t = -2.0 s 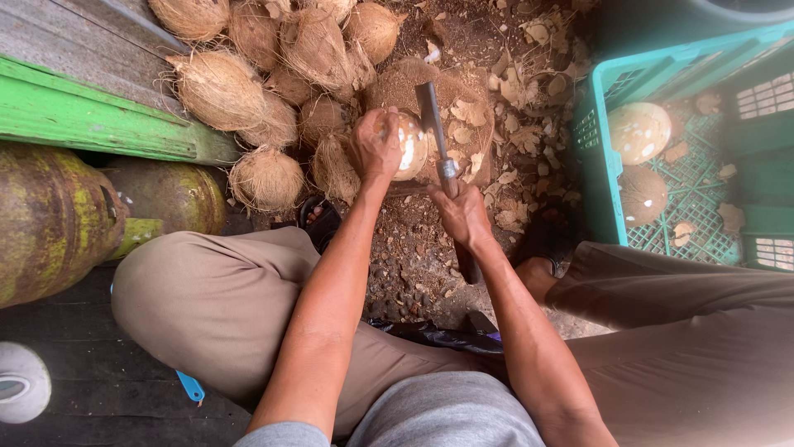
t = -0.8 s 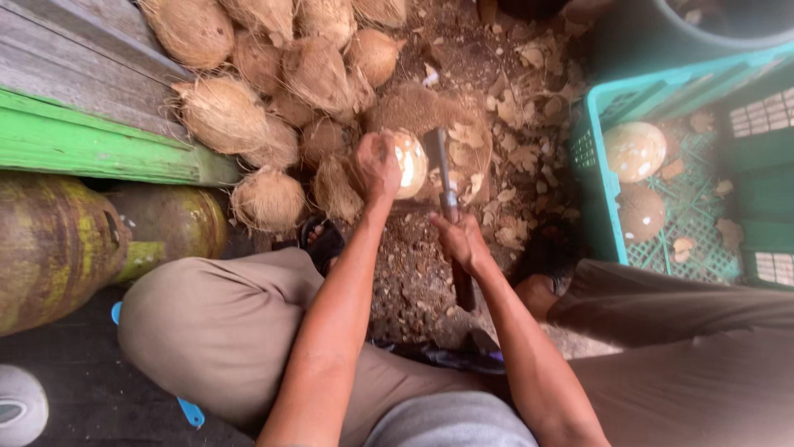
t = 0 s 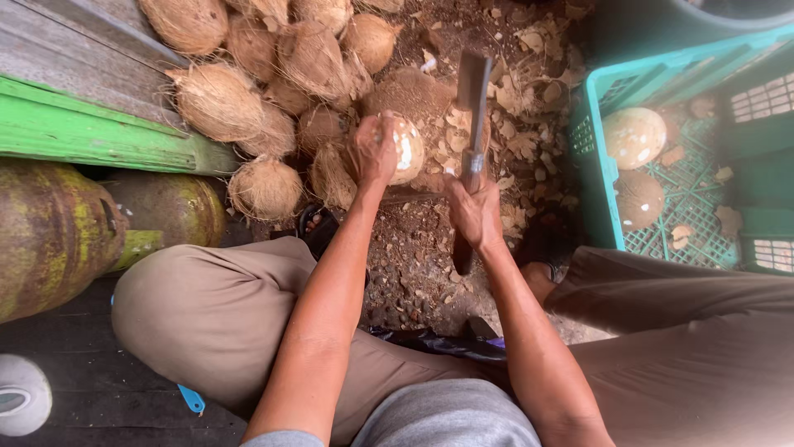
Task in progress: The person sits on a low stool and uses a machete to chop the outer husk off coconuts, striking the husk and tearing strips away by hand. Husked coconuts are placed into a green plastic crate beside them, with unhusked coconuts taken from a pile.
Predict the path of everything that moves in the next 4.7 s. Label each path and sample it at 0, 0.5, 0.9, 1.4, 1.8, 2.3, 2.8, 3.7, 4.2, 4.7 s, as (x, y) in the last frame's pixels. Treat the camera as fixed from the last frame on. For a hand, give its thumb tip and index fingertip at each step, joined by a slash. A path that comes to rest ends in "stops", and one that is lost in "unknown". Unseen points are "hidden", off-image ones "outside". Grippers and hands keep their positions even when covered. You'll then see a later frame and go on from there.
machete: (475, 149) (452, 158) (433, 171) (474, 145) (439, 169) (442, 165) (446, 173) (475, 155) (451, 160) (434, 174)
left hand: (383, 113)/(384, 129) (376, 114)/(382, 132) (377, 116)/(379, 127) (386, 115)/(381, 117) (387, 118)/(382, 122) (363, 121)/(379, 139) (372, 116)/(385, 135) (405, 138)/(374, 105) (383, 120)/(368, 117) (390, 117)/(359, 117)
right hand: (448, 181)/(453, 199) (442, 192)/(445, 204) (425, 193)/(438, 211) (447, 181)/(454, 195) (425, 202)/(436, 218) (441, 193)/(445, 207) (452, 191)/(460, 210) (455, 187)/(450, 193) (435, 192)/(449, 210) (423, 198)/(438, 220)

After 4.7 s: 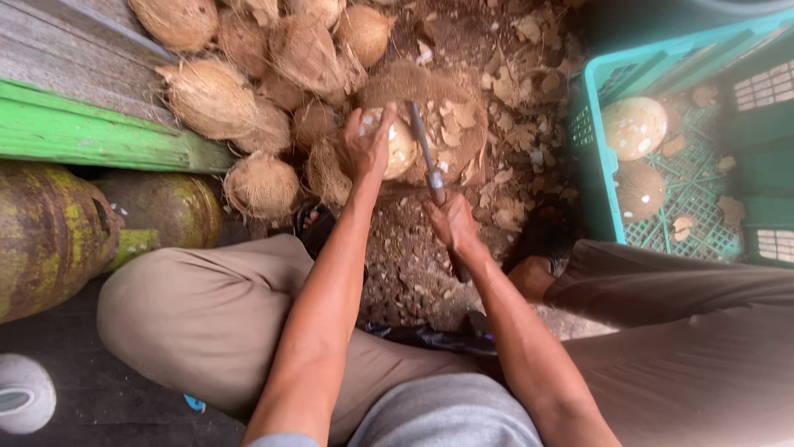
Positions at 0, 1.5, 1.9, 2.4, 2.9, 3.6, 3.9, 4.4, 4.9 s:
machete: (432, 170) (457, 152) (457, 149) (443, 169) (442, 169) (450, 168) (444, 174) (444, 165) (435, 167)
left hand: (387, 114)/(355, 114) (386, 122)/(377, 115) (401, 127)/(369, 111) (386, 118)/(367, 119) (388, 120)/(367, 120) (390, 118)/(372, 112) (404, 123)/(349, 97) (385, 109)/(367, 115) (389, 105)/(376, 108)
right hand: (421, 194)/(437, 217) (434, 180)/(444, 203) (435, 180)/(450, 202) (433, 198)/(438, 216) (439, 197)/(442, 214) (437, 209)/(439, 208) (428, 211)/(438, 220) (435, 198)/(438, 210) (431, 198)/(440, 217)

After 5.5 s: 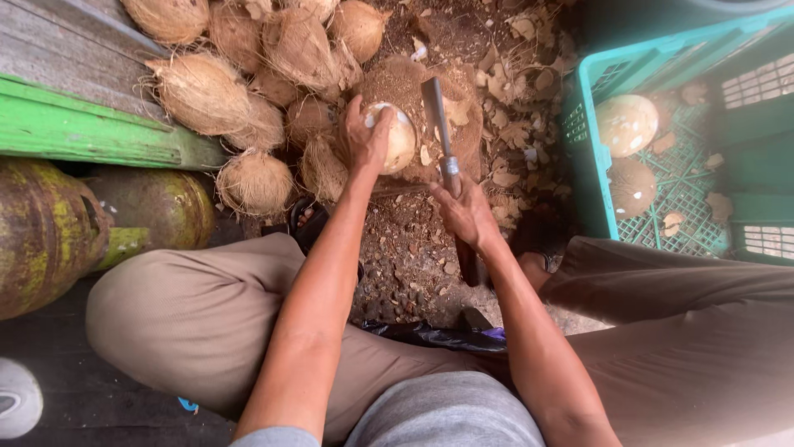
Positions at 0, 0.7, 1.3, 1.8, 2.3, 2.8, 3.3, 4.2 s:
machete: (448, 155) (428, 154) (434, 148) (439, 160) (468, 137) (436, 151) (442, 169) (432, 165)
left hand: (387, 107)/(357, 96) (384, 108)/(372, 105) (383, 107)/(377, 107) (394, 104)/(381, 93) (396, 159)/(371, 100) (377, 104)/(374, 98) (380, 101)/(384, 103) (383, 110)/(376, 107)
right hand: (437, 188)/(442, 193) (427, 180)/(435, 199) (431, 182)/(450, 201) (426, 180)/(435, 169) (445, 169)/(455, 184) (431, 178)/(446, 198) (438, 185)/(438, 198) (434, 188)/(437, 208)

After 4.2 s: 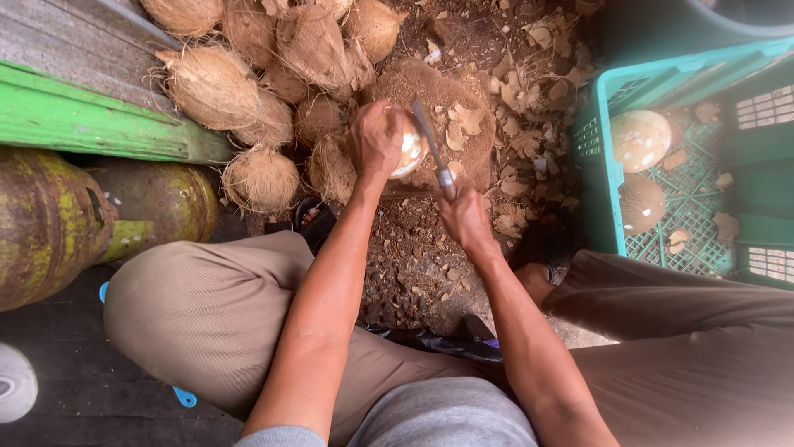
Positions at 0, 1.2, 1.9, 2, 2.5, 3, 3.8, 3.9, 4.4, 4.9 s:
machete: (440, 168) (458, 153) (428, 174) (427, 171) (426, 176) (446, 158) (446, 155) (423, 172) (445, 154) (461, 148)
pale coconut with white patches: (397, 143) (390, 139) (383, 149) (382, 148) (382, 150) (372, 148) (378, 145) (379, 146) (376, 146) (369, 152)
left hand: (394, 110)/(387, 106) (415, 130)/(385, 103) (389, 122)/(374, 118) (389, 121)/(372, 118) (393, 121)/(375, 117) (380, 131)/(351, 116) (380, 112)/(370, 116) (386, 112)/(370, 107) (386, 109)/(371, 107) (355, 121)/(355, 116)
right hand: (441, 191)/(443, 211) (441, 187)/(443, 195) (414, 195)/(416, 211) (415, 193)/(425, 211) (412, 197)/(413, 200) (431, 188)/(436, 201) (428, 185)/(432, 203) (412, 194)/(414, 212) (424, 184)/(428, 200) (446, 177)/(443, 194)

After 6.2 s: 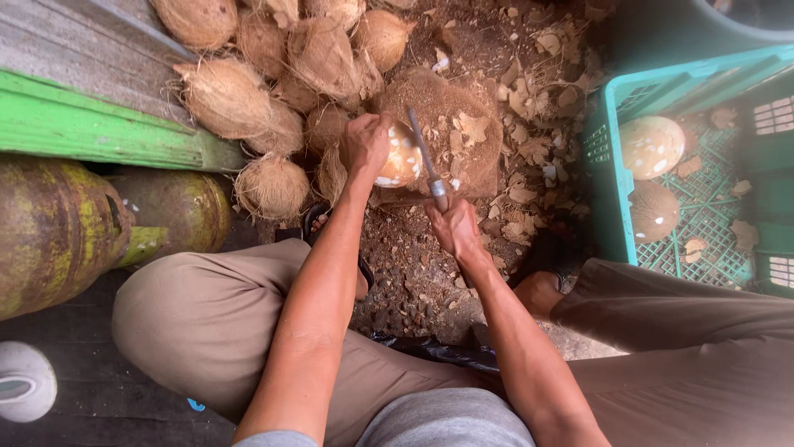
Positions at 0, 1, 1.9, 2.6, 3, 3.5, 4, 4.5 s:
machete: (433, 178) (462, 160) (459, 168) (453, 166) (472, 149) (455, 152) (467, 162) (433, 182)
pale coconut with white patches: (392, 155) (390, 150) (412, 150) (411, 147) (411, 144) (408, 146) (401, 149) (391, 152)
left hand: (382, 115)/(384, 134) (387, 138)/(373, 112) (399, 106)/(409, 121) (394, 112)/(404, 122) (394, 109)/(404, 123) (393, 114)/(398, 131) (403, 109)/(395, 118) (379, 114)/(386, 116)
right hand: (429, 203)/(429, 203) (446, 193)/(450, 206) (457, 188)/(465, 211) (450, 189)/(463, 212) (455, 178)/(461, 196) (447, 184)/(451, 197) (450, 193)/(454, 203) (437, 199)/(445, 220)

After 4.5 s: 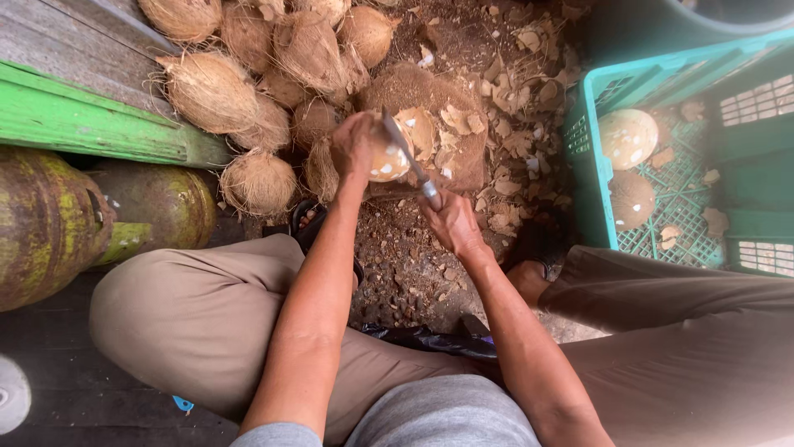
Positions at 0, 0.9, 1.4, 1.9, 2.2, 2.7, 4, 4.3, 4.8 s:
machete: (421, 178) (436, 175) (444, 165) (466, 140) (441, 164) (470, 162) (453, 159) (446, 154) (440, 158)
pale coconut with white patches: (378, 149) (380, 146) (374, 150) (383, 146) (395, 143) (403, 144) (390, 145) (394, 145) (401, 146)
left hand: (366, 111)/(373, 113) (367, 110)/(369, 112) (352, 122)/(359, 116) (356, 117)/(367, 121) (365, 109)/(381, 123) (376, 114)/(389, 123) (359, 122)/(369, 117) (373, 108)/(383, 124) (387, 109)/(391, 132)
right hand: (425, 195)/(433, 215) (428, 198)/(436, 214) (441, 201)/(446, 213) (461, 169)/(469, 189) (446, 186)/(456, 206) (463, 185)/(460, 198) (449, 185)/(460, 205) (440, 182)/(453, 203) (449, 175)/(451, 194)

